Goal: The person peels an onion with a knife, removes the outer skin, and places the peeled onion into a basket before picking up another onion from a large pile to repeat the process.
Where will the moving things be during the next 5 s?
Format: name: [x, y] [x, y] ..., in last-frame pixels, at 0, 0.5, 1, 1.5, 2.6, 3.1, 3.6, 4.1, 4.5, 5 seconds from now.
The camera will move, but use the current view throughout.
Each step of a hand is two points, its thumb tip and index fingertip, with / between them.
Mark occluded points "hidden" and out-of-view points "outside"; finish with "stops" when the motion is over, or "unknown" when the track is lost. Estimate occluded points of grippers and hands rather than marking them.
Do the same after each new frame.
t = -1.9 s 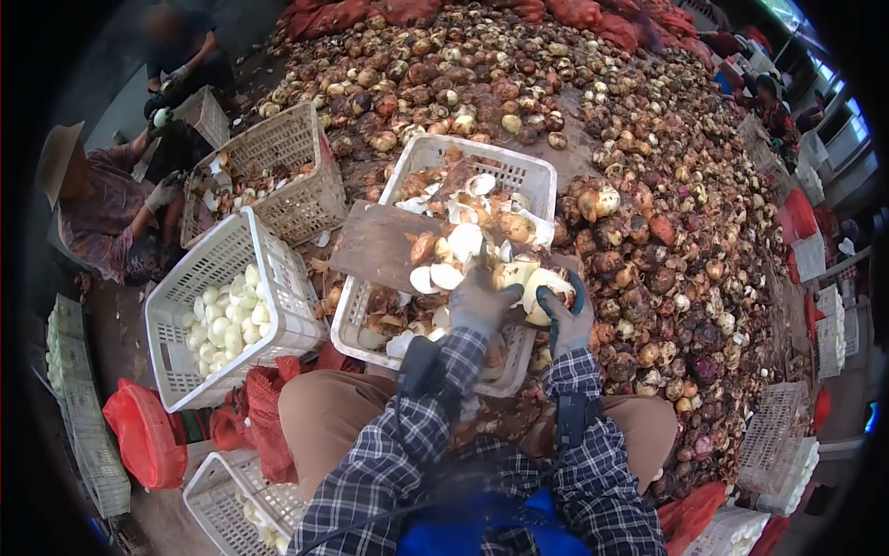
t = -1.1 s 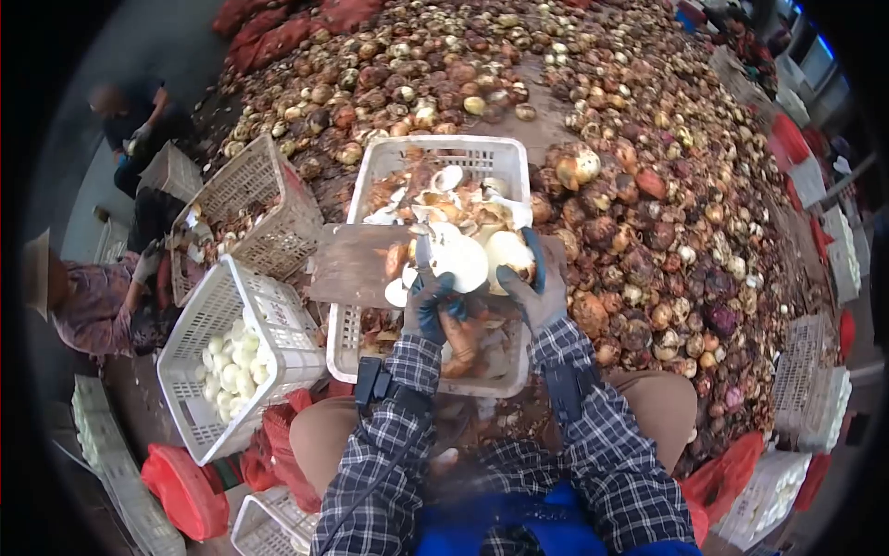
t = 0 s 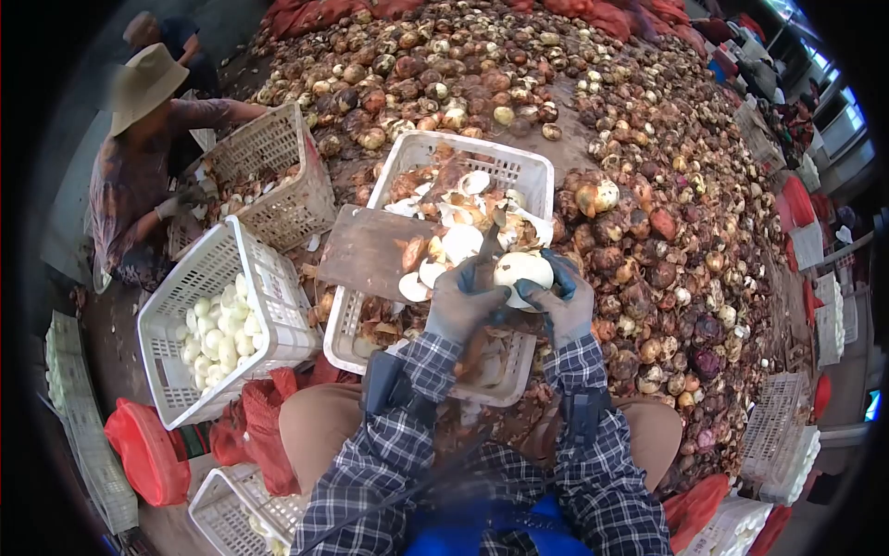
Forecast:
knife with wooden handle: [482, 271] [464, 261] [498, 255] [464, 288] [481, 276] [484, 299] [458, 289] [515, 327] [501, 297] [483, 271]
small white onion: [524, 277] [539, 272] [549, 253] [545, 283] [534, 303] [540, 282] [512, 282] [543, 282] [535, 302] [569, 287]
left hand: [503, 292]/[496, 266] [497, 280]/[485, 245] [531, 276]/[516, 237] [476, 267]/[499, 265] [498, 291]/[482, 248] [501, 305]/[508, 298] [480, 295]/[490, 285] [482, 342]/[485, 312] [480, 327]/[475, 296] [491, 303]/[483, 275]
right hand: [523, 288]/[539, 259] [564, 270]/[558, 256] [553, 264]/[567, 238] [546, 319]/[586, 258] [523, 318]/[529, 276] [573, 280]/[556, 230] [498, 338]/[522, 236] [521, 308]/[546, 251] [519, 314]/[544, 257] [579, 293]/[544, 252]

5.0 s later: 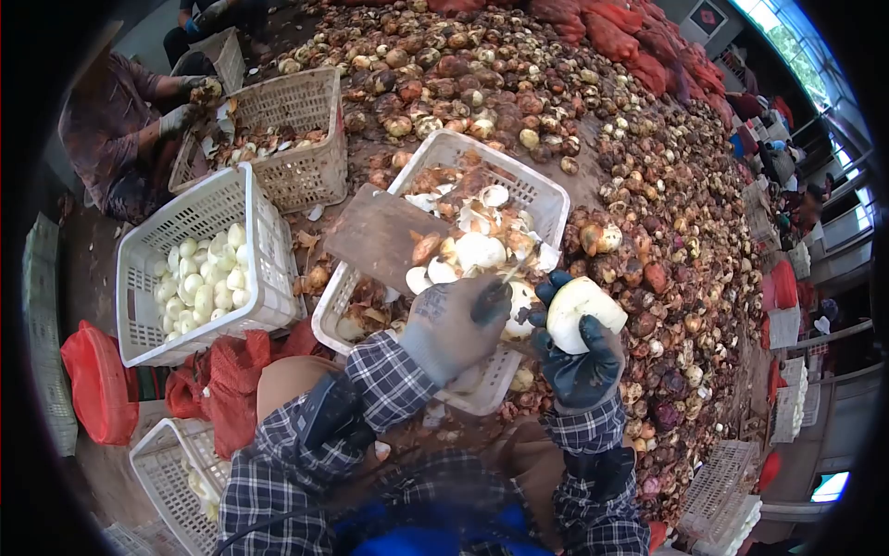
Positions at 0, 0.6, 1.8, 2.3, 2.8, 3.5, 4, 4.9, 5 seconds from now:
knife with wooden handle: [506, 282] hidden [460, 342] [487, 354] [447, 318] [485, 285] [504, 283] [479, 278] [496, 285]
small white onion: [583, 314] [324, 371] hidden hidden hidden hidden hidden hidden hidden
large white onion: [518, 310] [518, 310] [518, 310] [518, 310] [518, 310] [538, 312] [533, 341] [528, 302] [531, 301]
left hand: [507, 313]/[503, 286] [476, 296]/[466, 286] [471, 369]/[483, 358] [484, 380]/[493, 373] [459, 337]/[453, 318] [486, 308]/[472, 303] [518, 329]/[506, 301] [491, 303]/[481, 280] [501, 323]/[491, 288]
right hand: [594, 321]/[566, 278] [303, 380]/[314, 320] [596, 287]/[579, 274] [561, 325]/[548, 320] [565, 321]/[597, 294] [550, 325]/[551, 300] [549, 358]/[546, 299] [498, 332]/[539, 281] [505, 324]/[538, 277]

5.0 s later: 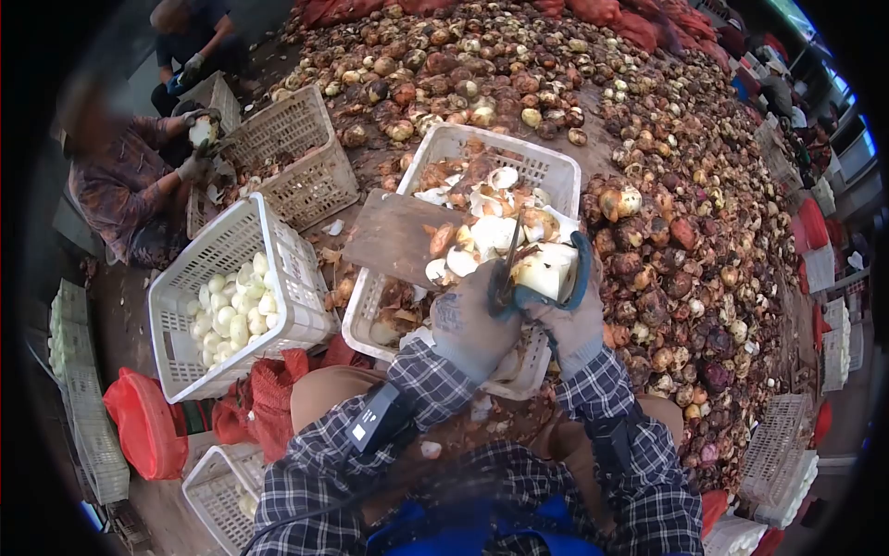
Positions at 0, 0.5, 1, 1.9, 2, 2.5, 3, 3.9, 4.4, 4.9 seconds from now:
knife with wooden handle: [508, 261] [446, 239] [414, 236] [517, 301] [520, 306] [495, 264] [483, 249] [532, 307] [510, 298] [486, 305]
large white onion: [546, 271] [554, 278] [543, 274] [552, 301] [553, 303] [544, 301] [525, 303] [564, 281] [542, 288] [499, 305]
left hand: [521, 299]/[504, 265] [473, 271]/[465, 249] [449, 251]/[444, 236] [533, 337]/[527, 260] [526, 334]/[526, 265] [516, 296]/[509, 262] [498, 283]/[493, 255] [516, 324]/[515, 267] [516, 309]/[519, 280] [503, 317]/[507, 288]
right hand: [524, 299]/[554, 247] [592, 288]/[566, 236] [608, 272]/[550, 232] [579, 293]/[554, 254] [574, 300]/[553, 256] [583, 292]/[550, 243] [556, 306]/[539, 245] [631, 270]/[574, 234] [613, 273]/[558, 229] [507, 359]/[559, 217]

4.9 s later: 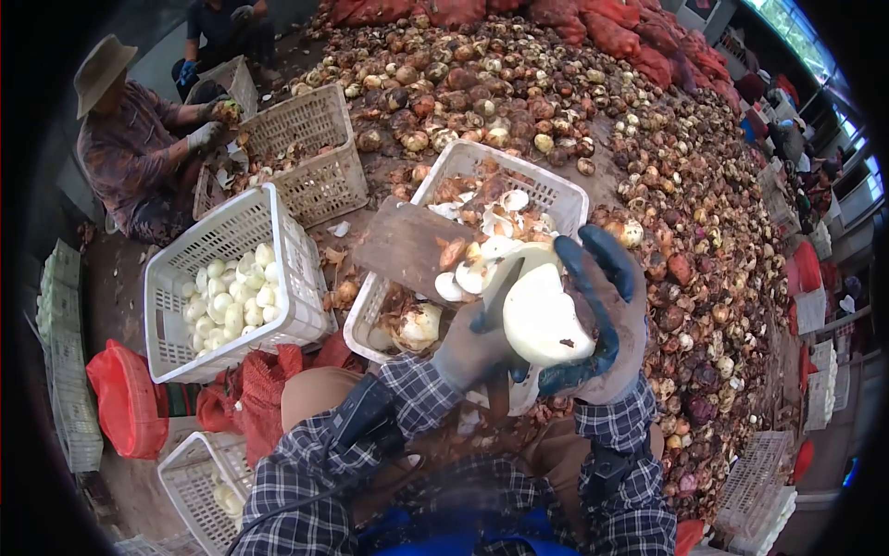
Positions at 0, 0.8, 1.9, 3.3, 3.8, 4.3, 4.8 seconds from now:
knife with wooden handle: [496, 320] [490, 293] [499, 282] [535, 347] [533, 329] [504, 298] [561, 346]
large white onion: [547, 314] [567, 304] [543, 323] [563, 328] [555, 342] [607, 330] [611, 322]
left hand: [512, 333]/[516, 305] [493, 288]/[513, 279] [517, 318]/[520, 282] [501, 366]/[527, 310] [516, 347]/[520, 308] [520, 319]/[516, 317] [552, 357]/[557, 328]
right hand: [522, 370]/[581, 244] [536, 342]/[612, 254] [541, 347]/[559, 278] [532, 366]/[574, 289] [517, 388]/[554, 309] [662, 325]/[601, 292] [663, 317]/[626, 294]

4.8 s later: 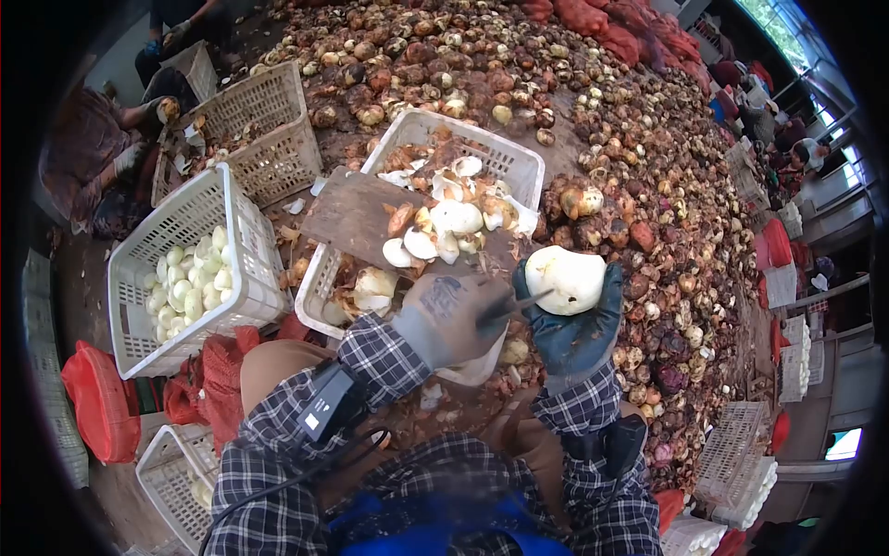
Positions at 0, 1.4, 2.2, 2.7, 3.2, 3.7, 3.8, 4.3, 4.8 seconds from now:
knife with wooden handle: [511, 306] [448, 325] [457, 432] [483, 400] [481, 376] [503, 372] [496, 373] [482, 321] [463, 294]
large white onion: [565, 281] [705, 389] hidden hidden hidden hidden hidden hidden hidden
brown-skinned onion: hidden [557, 339] [557, 339] [557, 339] [552, 334] [552, 339] [567, 334] [561, 269] [501, 284]
left hand: [502, 318]/[506, 286] [489, 297]/[493, 294] [494, 426]/[490, 423] [479, 429]/[489, 425] [476, 403]/[481, 409] [504, 399]/[509, 400] [491, 403]/[499, 402] [495, 358]/[496, 343] [493, 306]/[479, 290]
right hand: [622, 274]/[580, 251] [743, 408]/[730, 374] [710, 478]/[710, 472] [638, 311]/[642, 313] [544, 342]/[560, 321] [547, 335]/[561, 331] [573, 328]/[575, 323] [553, 261]/[559, 242] [497, 313]/[510, 251]

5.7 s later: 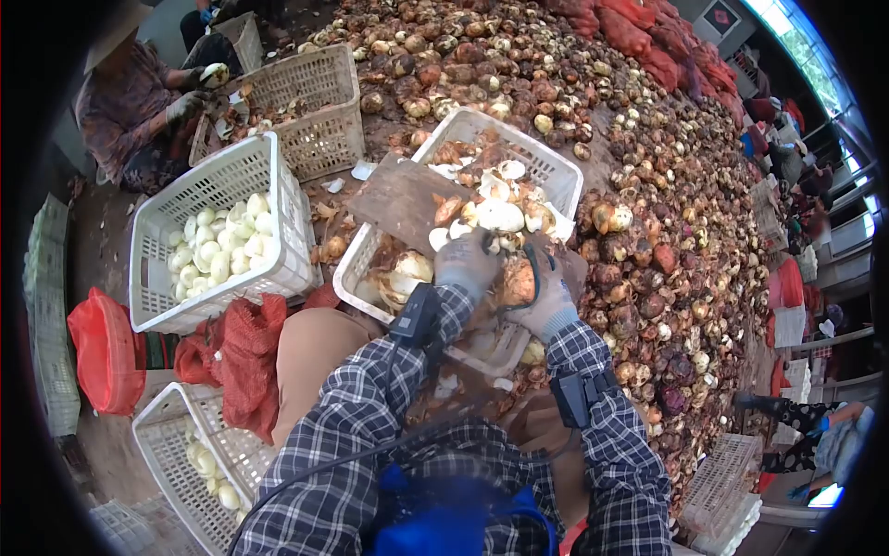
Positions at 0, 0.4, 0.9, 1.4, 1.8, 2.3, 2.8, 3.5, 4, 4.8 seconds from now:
knife with wooden handle: [493, 245] [521, 294] [528, 288] [524, 286] [515, 285] [500, 294] [519, 296] [526, 291] [514, 295] [525, 286]
brown-skinned onion: [518, 279] [537, 276] [536, 275] [534, 275] [536, 277] [549, 283] [556, 275] stops
left hand: [495, 254]/[482, 239] [514, 318]/[504, 294] [516, 321]/[502, 301] [510, 317]/[502, 297] [521, 319]/[503, 297] [494, 324]/[486, 308] [509, 311]/[500, 303] [530, 323]/[515, 315] [516, 320]/[500, 305] [534, 320]/[521, 302]
right hand: [502, 311]/[529, 246] [525, 306]/[548, 249] [523, 314]/[546, 252] [519, 305]/[527, 264] [523, 305]/[537, 263] [538, 305]/[566, 254] [577, 251]/[568, 240] [584, 254]/[574, 246] [589, 251]/[575, 247] [574, 262]/[574, 250]

